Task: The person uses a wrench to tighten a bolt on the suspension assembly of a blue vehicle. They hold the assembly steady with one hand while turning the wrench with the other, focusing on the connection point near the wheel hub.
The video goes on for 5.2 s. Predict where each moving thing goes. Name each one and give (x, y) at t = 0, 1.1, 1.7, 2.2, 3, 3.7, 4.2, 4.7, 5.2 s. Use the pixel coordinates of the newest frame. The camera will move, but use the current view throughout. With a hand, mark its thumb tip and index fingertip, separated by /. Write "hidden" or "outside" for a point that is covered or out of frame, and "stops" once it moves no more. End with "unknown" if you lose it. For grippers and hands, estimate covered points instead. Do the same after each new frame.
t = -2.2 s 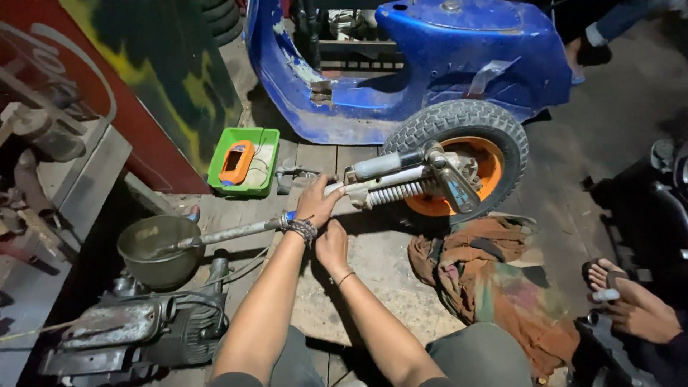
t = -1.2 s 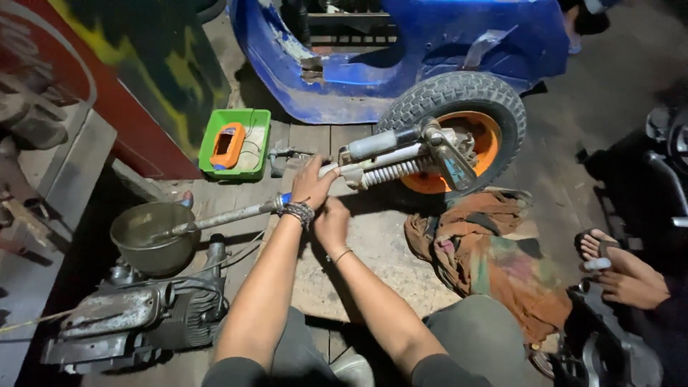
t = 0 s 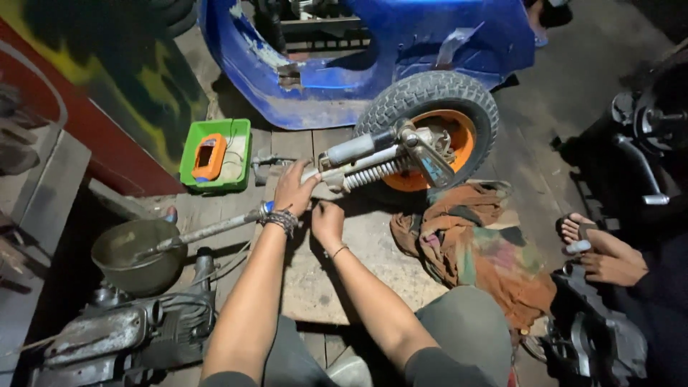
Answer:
right hand: (318, 207)/(317, 206) (318, 201)/(317, 198) (319, 205)/(319, 203) (309, 202)/(305, 203) (313, 210)/(307, 205) (305, 214)/(301, 210) (317, 211)/(316, 209) (324, 202)/(321, 206) (309, 209)/(301, 202)

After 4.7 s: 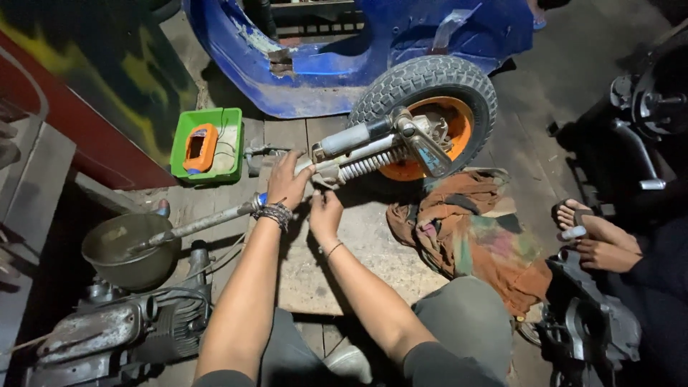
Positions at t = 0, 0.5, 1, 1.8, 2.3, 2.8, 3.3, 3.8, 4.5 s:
small metal wrench: hidden hidden hidden hidden hidden hidden (321, 193) (314, 201) (307, 202)
left hand: (314, 166)/(306, 152) (315, 166)/(307, 152) (317, 165)/(306, 154) (315, 165)/(306, 152) (316, 166)/(305, 153) (317, 165)/(305, 153) (316, 167)/(307, 152) (316, 166)/(306, 153) (294, 152)/(300, 145)
right hand: (319, 193)/(316, 197) (303, 200)/(294, 193) (307, 208)/(306, 206) (304, 204)/(300, 197) (311, 204)/(312, 201) (318, 201)/(320, 200) (320, 196)/(320, 196) (321, 188)/(318, 194) (312, 188)/(309, 187)

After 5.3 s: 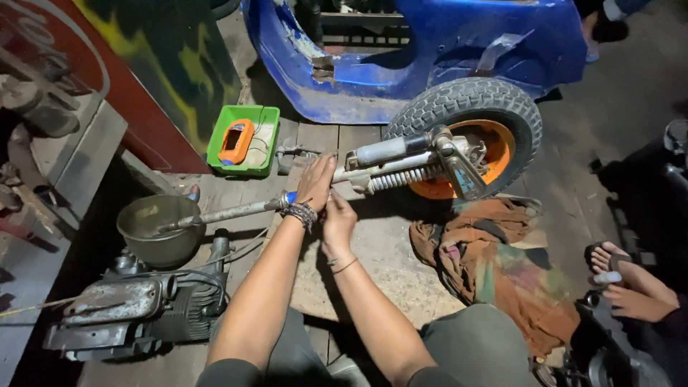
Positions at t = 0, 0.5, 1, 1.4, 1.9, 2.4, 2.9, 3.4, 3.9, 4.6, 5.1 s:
left hand: (333, 157)/(336, 152) (335, 156)/(334, 151) (337, 159)/(335, 155) (339, 159)/(336, 154) (340, 159)/(337, 153) (340, 160)/(336, 153) (338, 162)/(333, 156) (340, 160)/(334, 155) (339, 162)/(334, 155) (346, 166)/(337, 157) (345, 164)/(338, 156)
right hand: (330, 197)/(331, 190) (322, 212)/(321, 206) (331, 202)/(331, 200) (338, 203)/(339, 203) (334, 197)/(333, 193) (315, 201)/(318, 198) (322, 198)/(318, 196) (328, 210)/(325, 207) (325, 209)/(322, 205) (332, 201)/(332, 196) (327, 211)/(319, 206)

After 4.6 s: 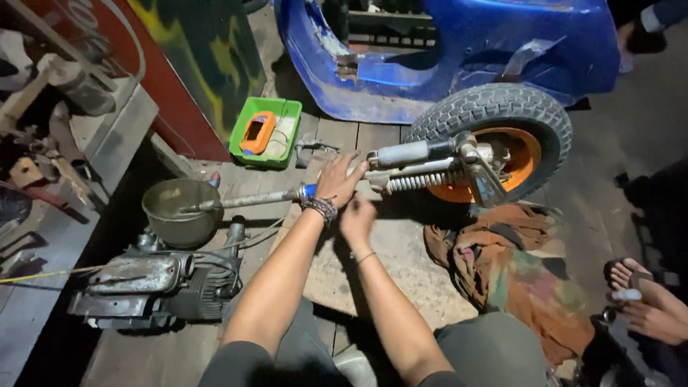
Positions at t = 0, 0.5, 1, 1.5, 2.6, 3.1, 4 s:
left hand: (368, 164)/(359, 154) (368, 162)/(360, 154) (367, 162)/(359, 154) (366, 161)/(358, 154) (368, 159)/(359, 152) (369, 155)/(360, 152) (367, 146)/(354, 140)
right hand: (350, 198)/(350, 193) (344, 207)/(337, 203) (347, 210)/(344, 206) (348, 207)/(342, 205) (345, 221)/(344, 219) (364, 211)/(364, 212) (503, 146)/(503, 139)

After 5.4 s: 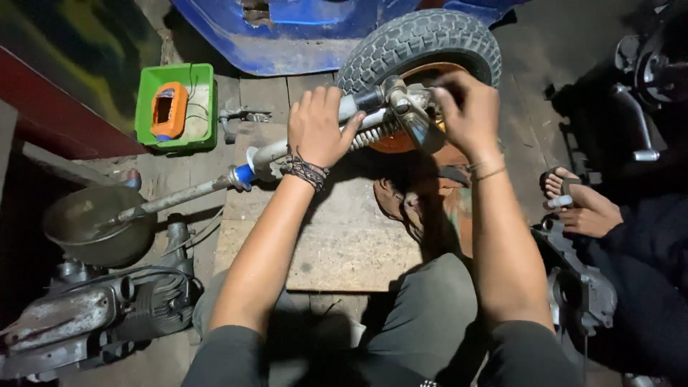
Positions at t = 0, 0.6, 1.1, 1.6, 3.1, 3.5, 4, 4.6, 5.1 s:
small metal wrench: (426, 91) (428, 77) (422, 82) (421, 94) (417, 93) (424, 97) (418, 91) (430, 94) (428, 87)
right hand: (436, 86)/(433, 87) (444, 79)/(440, 73) (436, 80)/(438, 73) (432, 92)/(427, 86) (423, 91)/(423, 89) (439, 90)/(436, 87) (427, 91)/(425, 89) (440, 91)/(437, 85) (433, 86)/(429, 84)

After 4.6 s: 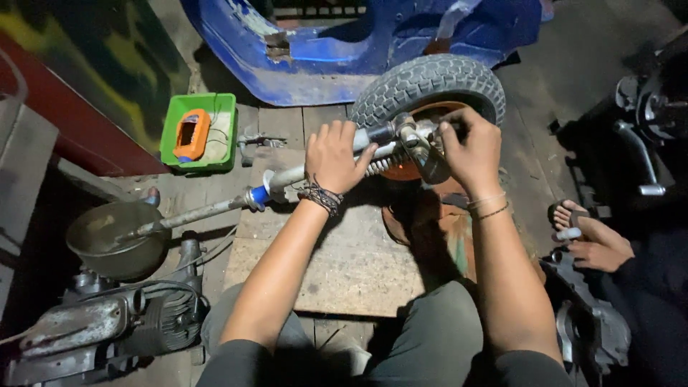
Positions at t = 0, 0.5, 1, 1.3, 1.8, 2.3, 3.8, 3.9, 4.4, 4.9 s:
small metal wrench: (437, 126) (435, 120) (453, 117) (450, 119) (440, 122) (434, 123) (452, 116) (437, 123) (442, 120) (480, 102)
right hand: (446, 123)/(444, 118) (440, 119)/(437, 117) (456, 114)/(449, 114) (452, 115)/(453, 117) (439, 119)/(440, 123) (433, 121)/(438, 122) (458, 113)/(452, 118) (432, 120)/(433, 128) (441, 116)/(440, 120) (503, 103)/(489, 102)

